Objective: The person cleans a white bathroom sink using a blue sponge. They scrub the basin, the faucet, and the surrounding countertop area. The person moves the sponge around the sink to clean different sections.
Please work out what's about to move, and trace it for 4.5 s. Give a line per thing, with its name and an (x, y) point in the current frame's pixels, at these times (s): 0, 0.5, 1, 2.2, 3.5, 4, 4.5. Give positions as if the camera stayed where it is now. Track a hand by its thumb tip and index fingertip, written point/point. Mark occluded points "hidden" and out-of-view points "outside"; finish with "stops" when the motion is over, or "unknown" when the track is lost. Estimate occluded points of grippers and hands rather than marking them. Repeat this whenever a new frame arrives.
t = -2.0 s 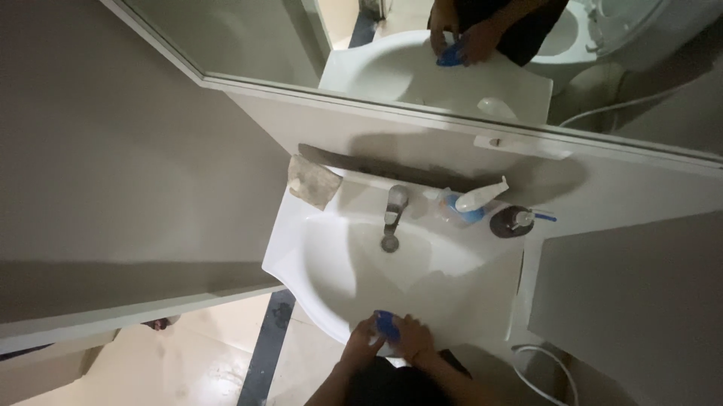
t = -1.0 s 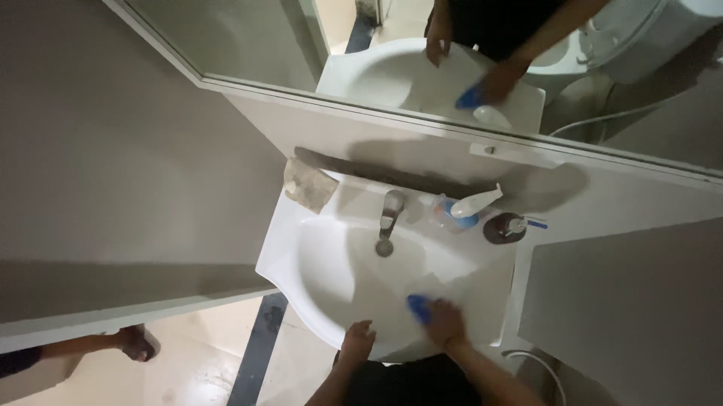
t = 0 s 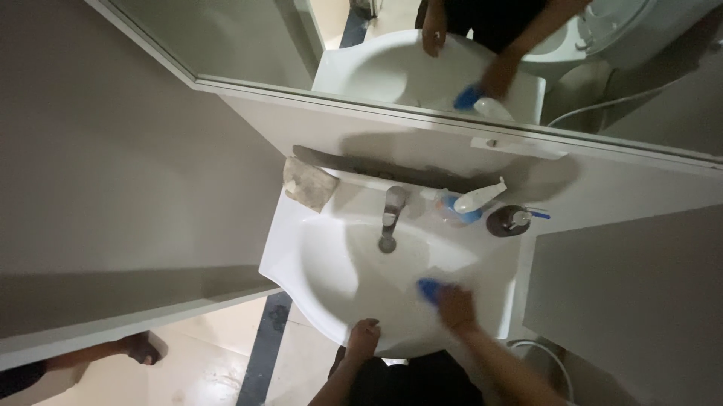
blue scrub brush (sponge): (432, 291) (383, 322) (436, 287) (355, 311) (344, 247) (387, 217) (383, 210)
left hand: (377, 328)/(377, 324) (362, 323)/(364, 317) (343, 306)/(345, 300) (353, 314)/(360, 302) (345, 262)/(347, 241) (388, 238)/(389, 214) (374, 221)/(380, 207)
right hand: (438, 302)/(439, 295) (398, 332)/(401, 326) (441, 297)/(448, 296) (363, 323)/(360, 323) (378, 328)/(383, 324) (377, 331)/(383, 329) (374, 325)/(380, 324)

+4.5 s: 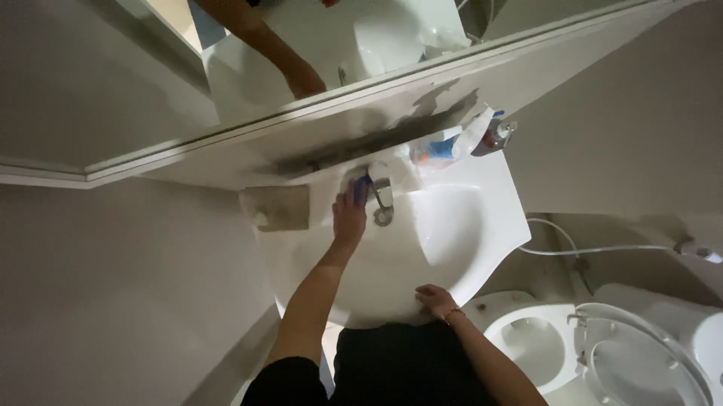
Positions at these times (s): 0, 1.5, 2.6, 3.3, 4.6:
blue scrub brush (sponge): (360, 189) (281, 249) (274, 226) (270, 277) (429, 286)
left hand: (358, 204)/(356, 189) (296, 258)/(286, 242) (290, 233)/(272, 216) (288, 278)/(264, 269) (438, 291)/(425, 274)
right hand: (414, 294)/(416, 290) (419, 294)/(419, 288) (424, 294)/(422, 293) (420, 290)/(420, 287) (455, 275)/(452, 272)

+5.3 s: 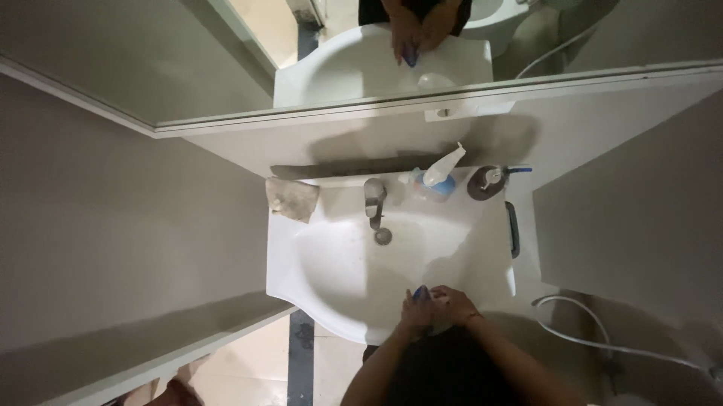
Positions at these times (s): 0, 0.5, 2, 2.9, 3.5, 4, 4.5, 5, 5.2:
blue scrub brush (sponge): (421, 298) (422, 286) (485, 249) (467, 198) (464, 189) (464, 198) (486, 235) (461, 243) (454, 259)
left hand: (435, 302)/(426, 287) (404, 311)/(405, 304) (382, 336)/(375, 337) (385, 333)/(378, 337) (385, 340)/(380, 339) (381, 343)/(376, 342) (379, 335)/(373, 336) (375, 337)/(370, 336) (372, 337)/(367, 337)
right hand: (431, 300)/(430, 291) (428, 297)/(428, 285) (489, 262)/(489, 249) (457, 222)/(465, 201) (457, 216)/(459, 194) (461, 227)/(462, 203) (483, 265)/(483, 245) (466, 260)/(463, 251) (457, 272)/(457, 262)

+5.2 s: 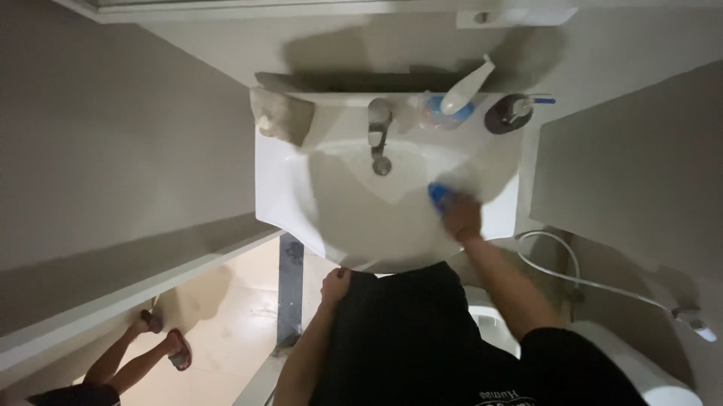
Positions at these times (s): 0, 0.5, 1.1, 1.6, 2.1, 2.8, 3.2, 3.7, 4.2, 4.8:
blue scrub brush (sponge): (441, 198) (436, 222) (330, 226) (272, 179) (262, 162) (256, 166) (251, 180) (267, 165) (307, 185) (250, 190)
left hand: (350, 270)/(344, 270) (332, 261)/(331, 264) (326, 247)/(320, 221) (281, 202)/(275, 177) (274, 178)/(263, 161) (267, 183)/(255, 165) (263, 195)/(252, 178) (283, 182)/(269, 164) (307, 203)/(311, 186) (265, 203)/(250, 180)
right hand: (443, 212)/(443, 202) (433, 240)/(438, 227) (333, 249)/(334, 238) (358, 253)/(367, 246) (369, 272)/(377, 267) (381, 271)/(393, 269) (385, 270)/(397, 268) (386, 274)/(398, 274) (392, 280)/(400, 278) (395, 276)/(405, 273)

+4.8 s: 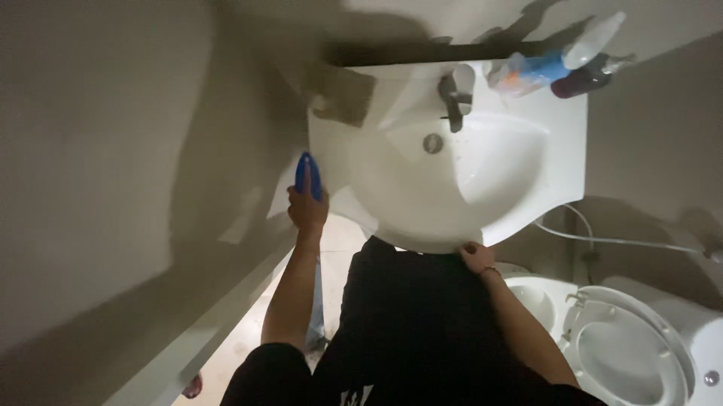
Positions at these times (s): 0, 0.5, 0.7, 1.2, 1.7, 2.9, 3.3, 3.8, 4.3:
blue scrub brush (sponge): (307, 176) (340, 173) (300, 153) (306, 154) (312, 189) (341, 182) (354, 188) (301, 173) (346, 223)
left hand: (324, 189)/(307, 164) (351, 181)/(340, 161) (318, 166)/(299, 148) (323, 163)/(302, 144) (329, 197)/(305, 182) (347, 197)/(342, 176) (362, 206)/(357, 183) (319, 178)/(294, 165) (344, 210)/(359, 217)

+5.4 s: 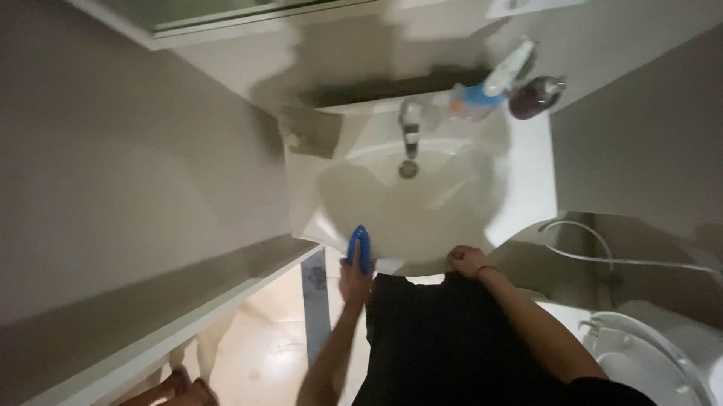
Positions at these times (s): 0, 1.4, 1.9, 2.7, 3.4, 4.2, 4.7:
blue scrub brush (sponge): (359, 248) (470, 234) (464, 231) (521, 184) (576, 152) (538, 138) (512, 174)
left hand: (370, 259)/(352, 238) (480, 248)/(463, 229) (447, 252)/(443, 239) (439, 247)/(434, 242) stops
right hand: (448, 259)/(452, 256) (472, 243)/(463, 215) (473, 244)/(460, 224) (522, 202)/(518, 177) (560, 166)/(577, 148) (538, 159)/(538, 134) (516, 191)/(509, 173)

